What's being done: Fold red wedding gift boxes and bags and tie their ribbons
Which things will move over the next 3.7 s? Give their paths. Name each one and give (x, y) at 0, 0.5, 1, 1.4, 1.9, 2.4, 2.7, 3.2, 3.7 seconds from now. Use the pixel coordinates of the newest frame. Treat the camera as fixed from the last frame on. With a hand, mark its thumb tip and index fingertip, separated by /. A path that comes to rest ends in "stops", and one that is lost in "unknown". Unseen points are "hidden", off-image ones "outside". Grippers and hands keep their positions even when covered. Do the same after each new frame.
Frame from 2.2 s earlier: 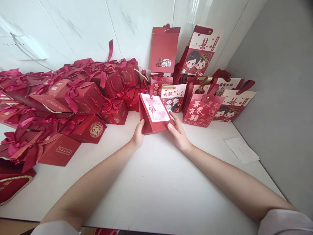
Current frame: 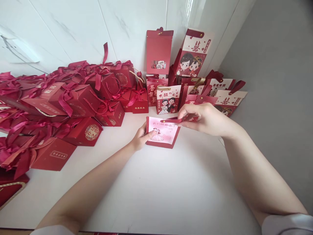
red gift bag with pink wedding card front: (162, 133) (163, 134) (162, 133) (167, 137) (166, 137) (156, 122) stops
left hand: (155, 132)/(157, 123) (155, 131)/(159, 124) (155, 131)/(158, 125) (160, 139)/(161, 129) (161, 139)/(161, 127) (144, 120)/(150, 117) (140, 119)/(146, 116) (140, 117)/(149, 116) (141, 118)/(149, 115)
right hand: (180, 124)/(180, 122) (183, 133)/(184, 128) (180, 124)/(179, 120) (171, 120)/(173, 120) (165, 128)/(156, 123) (163, 120)/(170, 98) (163, 125)/(158, 117) (164, 122)/(158, 118) (165, 123)/(159, 119)

